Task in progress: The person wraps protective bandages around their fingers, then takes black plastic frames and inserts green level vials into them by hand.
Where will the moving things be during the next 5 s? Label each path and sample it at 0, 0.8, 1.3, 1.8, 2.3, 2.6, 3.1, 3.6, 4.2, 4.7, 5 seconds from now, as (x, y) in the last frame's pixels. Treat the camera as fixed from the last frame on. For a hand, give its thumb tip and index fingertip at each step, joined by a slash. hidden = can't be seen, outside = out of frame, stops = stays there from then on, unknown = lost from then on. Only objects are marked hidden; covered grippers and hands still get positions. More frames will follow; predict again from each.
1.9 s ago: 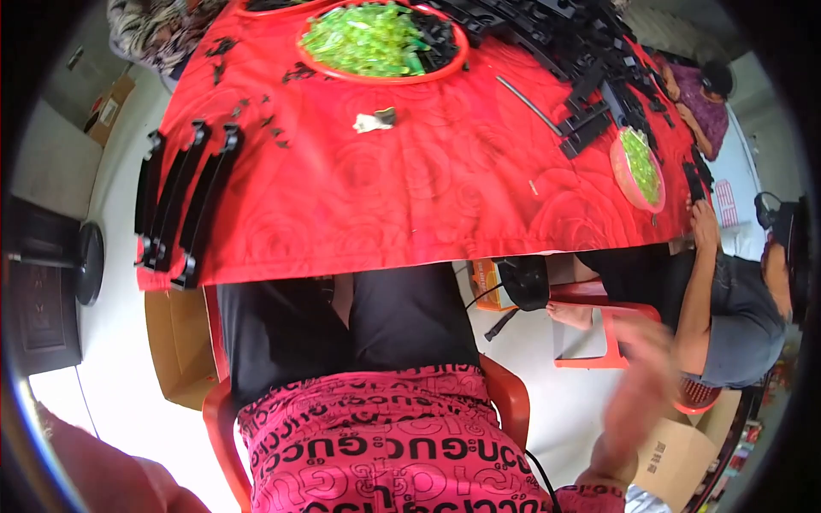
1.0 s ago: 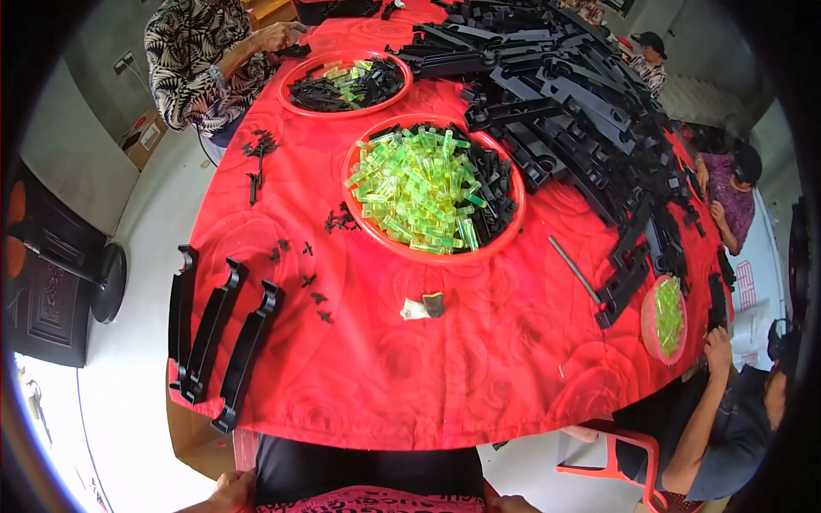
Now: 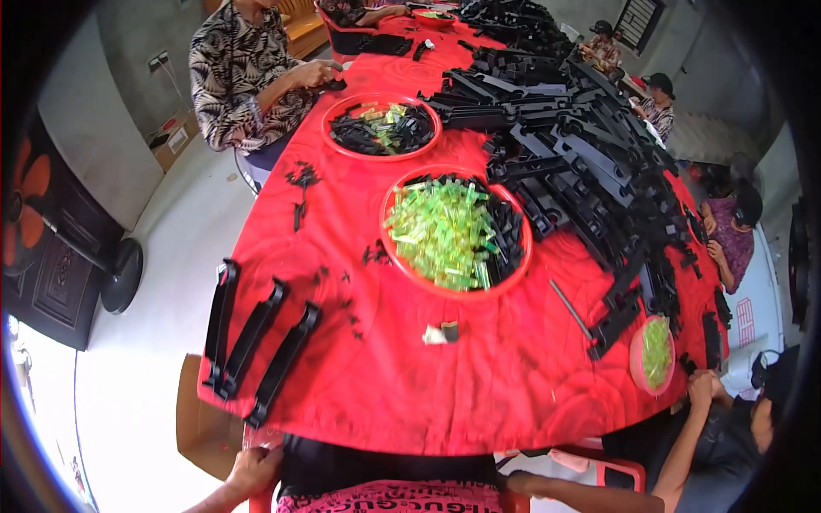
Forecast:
dark gray finger sleeve: (450, 331) (450, 331) (466, 332) (444, 401) (440, 417) (447, 422) (442, 424) (437, 435) (438, 437) (459, 430) (473, 426)
red plastic armchair: (514, 501) outside stops
left hand: (282, 450)/(276, 455) (350, 468)/(342, 460) (348, 459)/(343, 455) (435, 402)/(443, 382) (430, 413)/(435, 409) (437, 423)/(435, 414) (430, 429)/(432, 425) (428, 438)/(425, 439) (432, 449)/(428, 450) (426, 445)/(429, 444) (445, 455)/(449, 456)
right hand: (495, 480)/(496, 473) (485, 390)/(489, 374) (474, 329)/(468, 320) (460, 389)/(442, 389) (446, 425)/(450, 420) (451, 424)/(454, 425) (434, 440)/(442, 434) (443, 441)/(457, 439) (446, 436)/(457, 428) (434, 441)/(448, 431) (449, 435)/(466, 418)

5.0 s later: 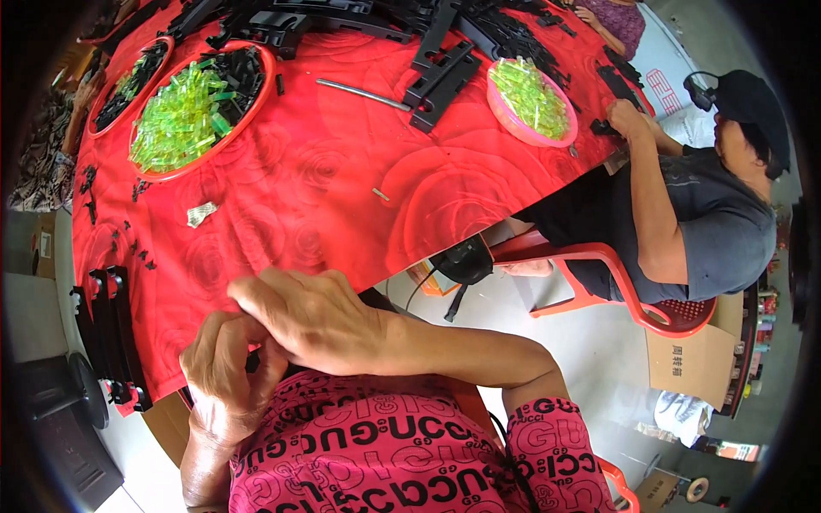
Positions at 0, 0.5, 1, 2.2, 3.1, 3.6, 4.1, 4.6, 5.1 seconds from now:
dark gray finger sleeve: (259, 288) (274, 263) (279, 268) hidden hidden (273, 298) (275, 278) (280, 288) (268, 295)
left hand: (271, 341)/(262, 341) (258, 295)/(256, 289) (267, 299)/(262, 292) (292, 291)/(295, 286) (260, 310)/(264, 299) (286, 326)/(273, 324) (273, 313)/(264, 295) (277, 320)/(270, 312) (282, 298)/(309, 297)
right hand: (265, 314)/(244, 284) (285, 275)/(279, 238) (285, 279)/(273, 247) (311, 281)/(321, 255) (285, 298)/(283, 266) (283, 312)/(257, 265) (257, 281)/(255, 253) (264, 288)/(259, 269) (266, 299)/(255, 253)

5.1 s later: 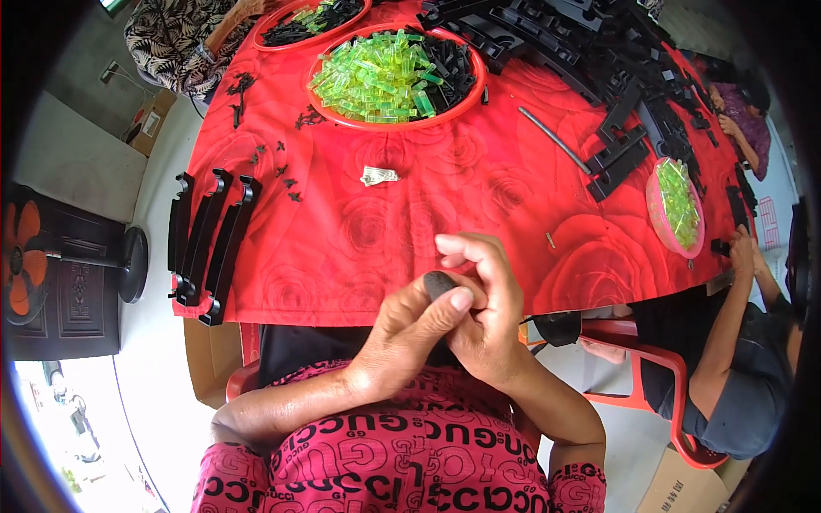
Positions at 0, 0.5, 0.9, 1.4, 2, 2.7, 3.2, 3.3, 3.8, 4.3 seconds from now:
dark gray finger sleeve: (439, 285) (501, 268) (564, 223) (507, 344) (514, 342) (556, 354) (489, 353) (488, 354) hidden hidden
off-white finger bandage: (378, 176) (378, 176) (385, 175) (349, 237) (385, 279) (451, 292) (468, 325) (467, 326) (392, 297) (377, 300)
left hand: (458, 295)/(476, 305) (433, 264)/(440, 249) (380, 183)/(378, 168) (343, 236)/(342, 230) (381, 284)/(389, 273) (456, 295)/(458, 287) (473, 336)/(474, 319) (471, 337)/(472, 320) (395, 293)/(391, 285) (383, 290)/(374, 289)
right hand: (429, 287)/(443, 243) (485, 269)/(493, 244) (568, 234)/(563, 207) (500, 332)/(539, 275) (506, 333)/(514, 303) (540, 350)/(545, 338) (483, 355)/(497, 332) (482, 353)/(495, 333) (540, 325)/(542, 319) (520, 299)/(537, 289)

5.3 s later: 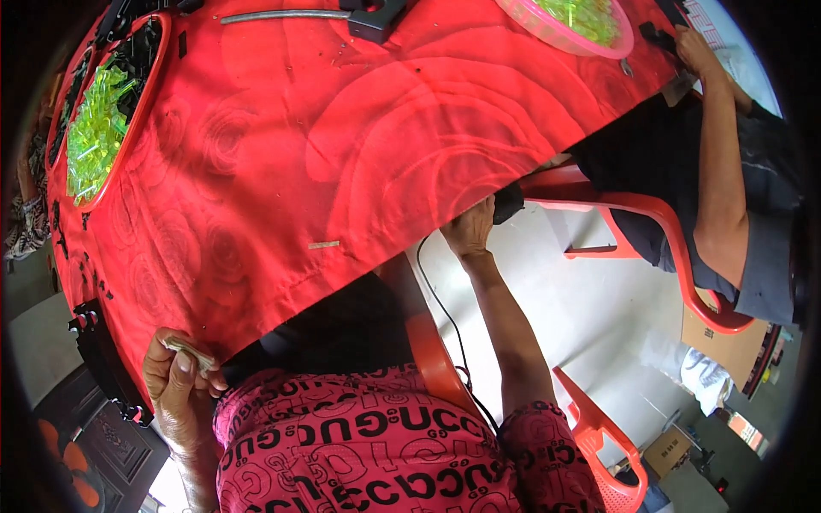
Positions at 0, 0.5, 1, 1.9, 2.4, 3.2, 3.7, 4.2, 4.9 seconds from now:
dark gray finger sleeve: hidden (378, 373) (214, 387) (230, 366) (210, 372) hidden hidden (212, 378) (205, 374)
off-white finger bandage: (190, 353) (224, 353) (180, 368) (199, 346) (192, 336) (187, 363) (182, 369) (193, 383) (198, 394)
left hand: (181, 348)/(188, 340) (210, 356)/(226, 343) (165, 382)/(177, 357) (202, 373)/(192, 362) (201, 377)/(203, 364) (169, 358)/(187, 355) (160, 368)/(176, 366) (171, 375)/(179, 368) (178, 409)/(197, 412)
right hand: (444, 200)/(463, 183) (354, 344)/(347, 336) (211, 382)/(195, 370) (225, 363)/(218, 355) (215, 358)/(195, 357) (215, 377)/(207, 376) (215, 378)/(200, 380) (215, 379)/(191, 365) (202, 386)/(198, 374)

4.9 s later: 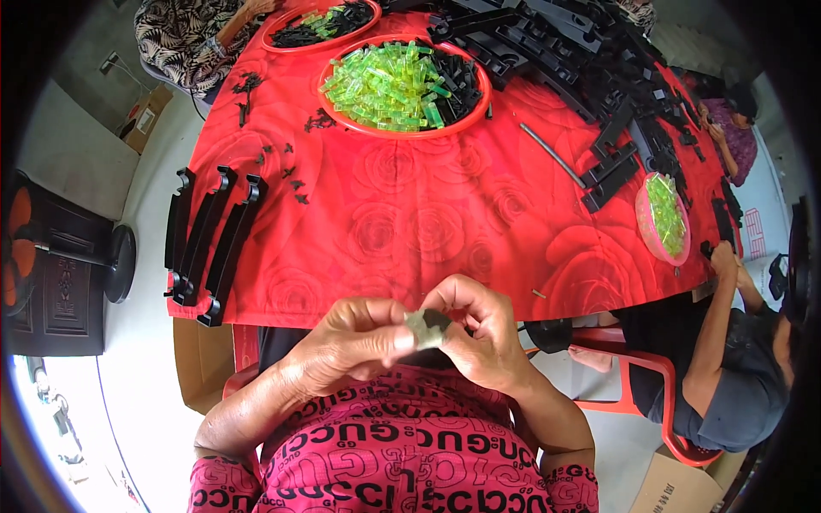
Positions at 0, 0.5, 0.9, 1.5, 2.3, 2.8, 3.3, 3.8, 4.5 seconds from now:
dark gray finger sleeve: (436, 321) (429, 329) (425, 334) (473, 306) (422, 342) (433, 302) (445, 298) (457, 294) (431, 320)
off-white finger bandage: (423, 331) (413, 342) (411, 344) (414, 267) (428, 275) (427, 268) (432, 282) (408, 303) (421, 336)
left hand: (406, 330)/(405, 344) (404, 327)/(402, 358) (414, 353)/(423, 362) (332, 267)/(429, 283) (399, 335)/(433, 275) (345, 294)/(433, 267) (392, 323)/(430, 286) (378, 285)/(416, 296) (406, 336)/(429, 343)
right hand: (420, 328)/(421, 318) (418, 330)/(418, 325) (426, 329)/(424, 326) (452, 299)/(455, 288) (405, 336)/(427, 321) (433, 304)/(442, 285) (419, 314)/(436, 312) (438, 300)/(436, 278) (421, 319)/(419, 316)

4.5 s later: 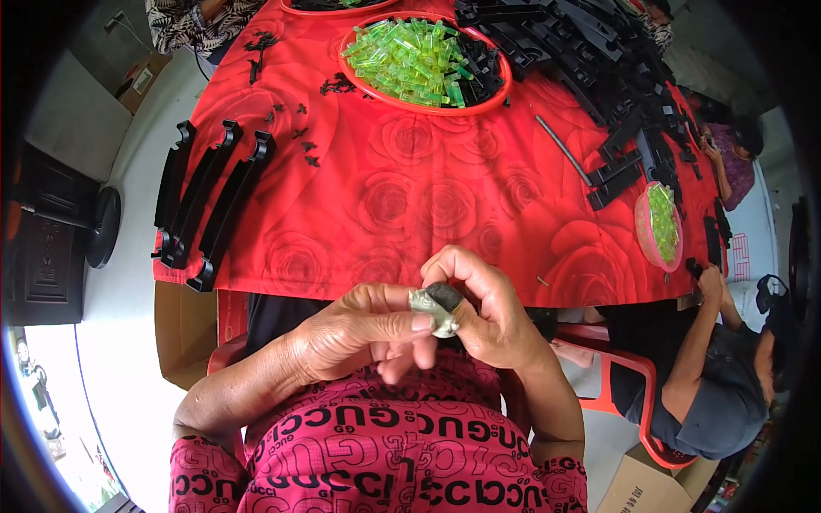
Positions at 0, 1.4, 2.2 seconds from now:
dark gray finger sleeve: (444, 296) (424, 297) (434, 292)
off-white finger bandage: (434, 312) (426, 246) (422, 307)
left hand: (421, 310)/(441, 319) (394, 246)/(440, 247) (352, 250)/(440, 312)
right hand: (434, 294)/(431, 291) (432, 283)/(441, 269) (425, 303)/(424, 292)

